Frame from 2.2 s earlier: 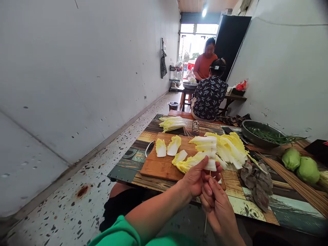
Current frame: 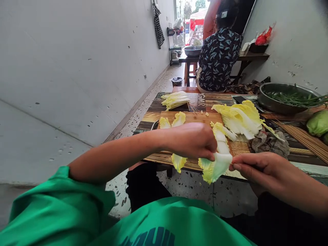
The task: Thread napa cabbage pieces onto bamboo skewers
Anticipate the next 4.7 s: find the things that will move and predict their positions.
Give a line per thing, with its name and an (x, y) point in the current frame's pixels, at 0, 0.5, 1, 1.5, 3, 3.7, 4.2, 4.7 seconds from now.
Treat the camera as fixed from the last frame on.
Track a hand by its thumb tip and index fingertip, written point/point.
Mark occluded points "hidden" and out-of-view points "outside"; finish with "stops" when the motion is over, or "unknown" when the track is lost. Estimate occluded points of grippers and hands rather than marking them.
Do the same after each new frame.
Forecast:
bamboo skewer loaded with cabbage leaves: (215, 165) (217, 154) (213, 158) (213, 147) (207, 165) (206, 160) (212, 160) (211, 156)
left hand: (215, 159)/(210, 161) (200, 146)/(192, 145) (203, 156)/(193, 152) (190, 122)/(196, 119) (200, 154)/(206, 143) (201, 150)/(196, 153) (195, 149)/(190, 151) (195, 146)/(191, 136)
right hand: (233, 169)/(230, 177) (240, 163)/(240, 164) (236, 165)/(236, 168) (245, 165)/(239, 169) (230, 175)/(227, 186) (230, 169)/(224, 176) unknown

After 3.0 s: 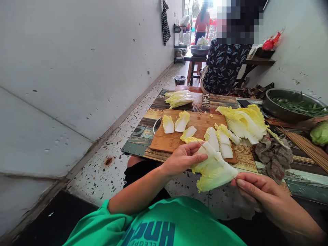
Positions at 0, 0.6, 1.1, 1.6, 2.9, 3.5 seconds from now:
bamboo skewer loaded with cabbage leaves: (213, 167) (214, 162) (223, 163) (219, 158) (220, 151) (217, 152)
left hand: (209, 156)/(213, 145) (210, 152)/(203, 154) (204, 150)/(197, 152) (202, 147)/(197, 136) (204, 129)/(208, 125) (212, 133)/(211, 133)
right hand: (236, 180)/(232, 189) (238, 173)/(229, 180) unknown

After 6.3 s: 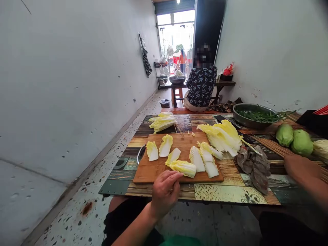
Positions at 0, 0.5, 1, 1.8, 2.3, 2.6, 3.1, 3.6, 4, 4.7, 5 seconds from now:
thin bamboo skewer: hidden hidden (242, 182) (217, 194) (213, 197) (222, 191) (244, 193) (217, 192) (201, 178) (206, 178) (208, 197)
small yellow cabbage heart: (183, 168) (183, 168) (188, 169) (190, 154) (190, 150) (188, 151) (184, 153) stops
broad napa cabbage leaf piece: (212, 151) (212, 151) (212, 151) (212, 151) (212, 151) (212, 151) (204, 160) (191, 174) (182, 172) (177, 182) (194, 196)
left hand: (176, 179)/(185, 176) (169, 177)/(176, 172) (187, 177)/(189, 162) (187, 161)/(193, 144) (188, 154)/(191, 138) (195, 150)/(193, 141) (218, 155)/(217, 156) (197, 166)/(195, 164) (184, 175)/(187, 163) (179, 177)/(178, 180) (199, 196)/(197, 195)

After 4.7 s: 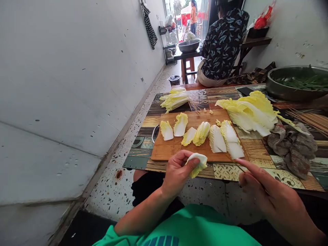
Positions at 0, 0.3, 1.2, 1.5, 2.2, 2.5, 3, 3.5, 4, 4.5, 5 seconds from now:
thin bamboo skewer: (233, 161) (238, 182) (232, 182) (243, 176) (244, 189) (245, 190) (247, 190) (247, 193) (243, 190) (242, 193) (241, 187)
broad napa cabbage leaf piece: (198, 163) (219, 179) (204, 170) (219, 179) (207, 181) (207, 182) (210, 182) (212, 185) (213, 189) (212, 190) (210, 184)
left hand: (201, 159)/(198, 161) (225, 180)/(221, 177) (210, 170)/(209, 168) (230, 201)/(223, 166) (211, 172)/(215, 174) (211, 171)/(216, 174) (214, 173)/(218, 177) (218, 178)/(223, 183) (219, 181)/(224, 186) (219, 181)/(221, 192) (216, 174)/(215, 180)
right hand: (245, 177)/(234, 163) (231, 180)/(225, 181) (235, 190)/(229, 186) (227, 176)/(222, 182) (258, 208)/(239, 186) (258, 208)/(239, 187) (261, 209)/(241, 187) (259, 204)/(239, 189) (249, 196)/(233, 188) (257, 206)/(239, 193) (258, 200)/(246, 195)

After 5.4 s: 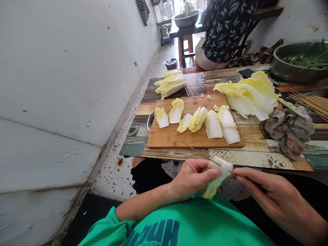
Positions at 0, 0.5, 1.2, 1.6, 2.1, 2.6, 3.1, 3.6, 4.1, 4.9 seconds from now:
thin bamboo skewer: (220, 166) (242, 150) (226, 160) (229, 160) (234, 160) (236, 161) (233, 157) (229, 155) (229, 151) (240, 150)
broad napa cabbage leaf piece: (216, 176) (230, 162) (220, 173) (223, 173) (228, 178) (232, 180) (225, 175) (219, 168) (221, 163) (231, 161)
small napa cabbage leaf piece: (184, 123) (185, 120) (187, 142) (187, 142) (191, 146) (193, 147) (194, 146) (201, 151) (212, 154) (223, 153)
left hand: (225, 172)/(221, 182) (185, 127)/(192, 118) (190, 136)/(187, 134) (191, 137)/(190, 135) (196, 140)/(193, 139) (199, 140)/(200, 140) (201, 139)/(203, 141) (205, 142)/(204, 146) (196, 136)/(198, 136) (159, 94)/(160, 95)
right hand: (235, 177)/(223, 176) (255, 168)/(245, 166) (240, 173)/(231, 171) (244, 174)/(234, 171) (252, 175)/(239, 171) (253, 175)/(242, 170) (245, 171)/(235, 169) (238, 164)/(227, 162) (242, 162)/(232, 159) (253, 166)/(243, 161)

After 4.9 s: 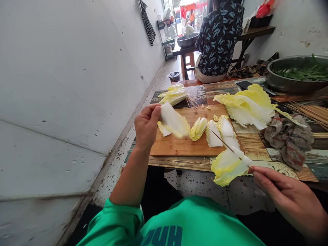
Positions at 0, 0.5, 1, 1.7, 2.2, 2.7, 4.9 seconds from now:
thin bamboo skewer: (240, 159) (225, 166) (234, 165) (242, 171) (240, 170) (235, 166) (242, 164)
broad napa cabbage leaf piece: (232, 169) (219, 176) (229, 175) (239, 187) (236, 189) (232, 182) (237, 174)
small napa cabbage leaf piece: (223, 161) (210, 168) (219, 168) (227, 177) (224, 177) (221, 173) (225, 165)
long napa cabbage leaf piece: (174, 121) (192, 155) (195, 150) (194, 157) (197, 159) (198, 161) (214, 152)
short napa cabbage leaf piece: (163, 129) (163, 129) (163, 129) (163, 129) (163, 129) (163, 129) (179, 131)
left hand: (163, 107)/(164, 108) (187, 133)/(190, 140) (194, 142)/(195, 142) (194, 147)/(197, 149) (198, 150)/(201, 152) (199, 151)/(201, 154) (179, 133)/(177, 139)
right hand: (253, 174)/(245, 170) (231, 174)/(226, 174) (242, 176)/(238, 177) (258, 183)/(248, 179) (254, 182)/(245, 180) (248, 176)/(239, 175) (255, 177)/(247, 176)

